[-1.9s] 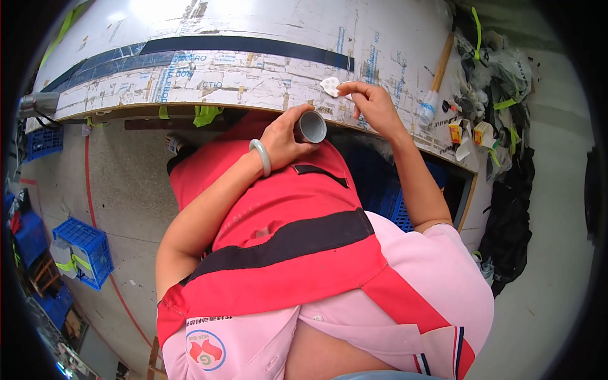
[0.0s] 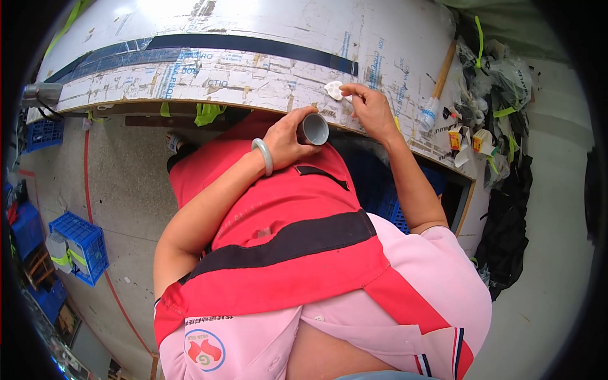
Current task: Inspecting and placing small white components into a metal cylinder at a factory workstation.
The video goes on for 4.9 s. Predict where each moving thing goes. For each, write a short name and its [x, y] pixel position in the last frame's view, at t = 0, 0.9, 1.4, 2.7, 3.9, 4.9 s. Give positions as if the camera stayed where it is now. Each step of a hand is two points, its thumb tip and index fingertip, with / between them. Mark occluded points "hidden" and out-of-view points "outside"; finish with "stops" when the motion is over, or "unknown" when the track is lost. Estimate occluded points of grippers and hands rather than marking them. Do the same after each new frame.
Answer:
red cylindrical cup with grey interior: hidden [311, 130] [281, 86] [296, 96] [297, 97] [280, 79]
right hand: [354, 96]/[342, 89] [357, 92]/[349, 80] [354, 93]/[349, 80] [310, 115]/[293, 106] [352, 93]/[342, 77] [368, 94]/[361, 78]

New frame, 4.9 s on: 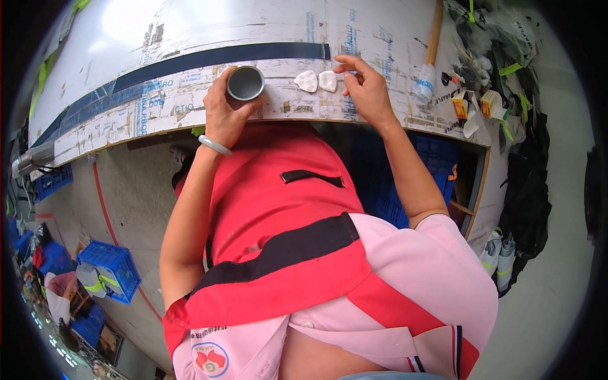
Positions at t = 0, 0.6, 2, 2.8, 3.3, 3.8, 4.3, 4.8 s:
red cylindrical cup with grey interior: [245, 85] [244, 85] [244, 85] [244, 85] [244, 85] [260, 93] [275, 115] [267, 115]
white rounded triangular piece: [306, 82] [306, 82] [302, 93] stops
left hand: [260, 100]/[238, 70] [303, 127]/[301, 111] [305, 97]/[304, 81] [323, 96]/[325, 87] [248, 107]/[203, 76] [269, 107]/[254, 74] [284, 131]/[269, 96] [279, 132]/[260, 97]
right hand: [347, 76]/[336, 59] [353, 82]/[351, 63] [347, 86]/[350, 65] [352, 84]/[354, 65] [350, 84]/[345, 72] [319, 93]/[304, 83] [304, 125]/[278, 121] [326, 98]/[305, 90]

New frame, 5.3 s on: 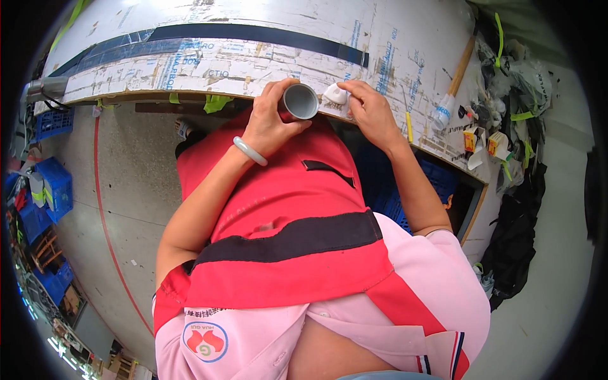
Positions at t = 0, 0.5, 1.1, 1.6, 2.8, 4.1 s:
right hand: [355, 97]/[342, 85] [355, 107]/[343, 97] [355, 105]/[343, 94] [351, 103]/[338, 93] [349, 105]/[332, 94] [354, 94]/[341, 83]

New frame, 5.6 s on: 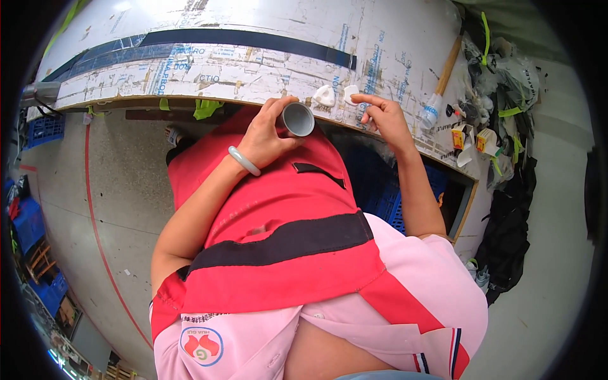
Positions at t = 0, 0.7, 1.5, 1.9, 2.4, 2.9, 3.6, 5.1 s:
right hand: [367, 110]/[351, 99] [368, 100]/[357, 89] [367, 98]/[356, 87] [362, 100]/[350, 89] [360, 103]/[346, 90] [323, 142]/[299, 135] [372, 107]/[357, 94] [364, 101]/[349, 88]

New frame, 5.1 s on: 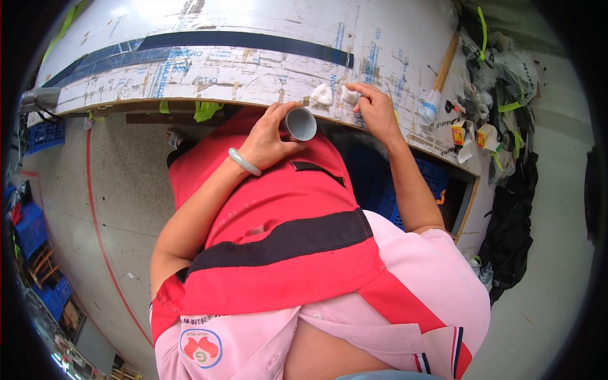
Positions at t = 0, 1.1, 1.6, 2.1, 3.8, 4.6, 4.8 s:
right hand: [362, 99]/[347, 87] [368, 102]/[355, 90] [367, 101]/[355, 89] [368, 102]/[355, 90] [324, 145]/[304, 141] [375, 104]/[357, 94] [374, 105]/[358, 94]

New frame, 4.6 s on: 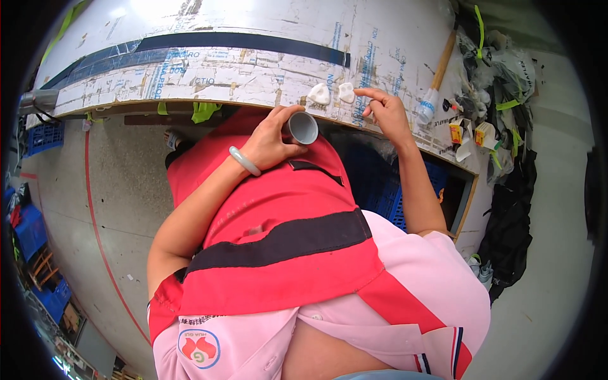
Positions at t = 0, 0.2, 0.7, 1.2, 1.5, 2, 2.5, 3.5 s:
right hand: [372, 103]/[354, 93] [371, 104]/[356, 93] [361, 100]/[345, 88] [344, 103]/[327, 92] [344, 102]/[327, 92] [344, 101]/[327, 91] [343, 100]/[327, 90] [339, 106]/[323, 96]

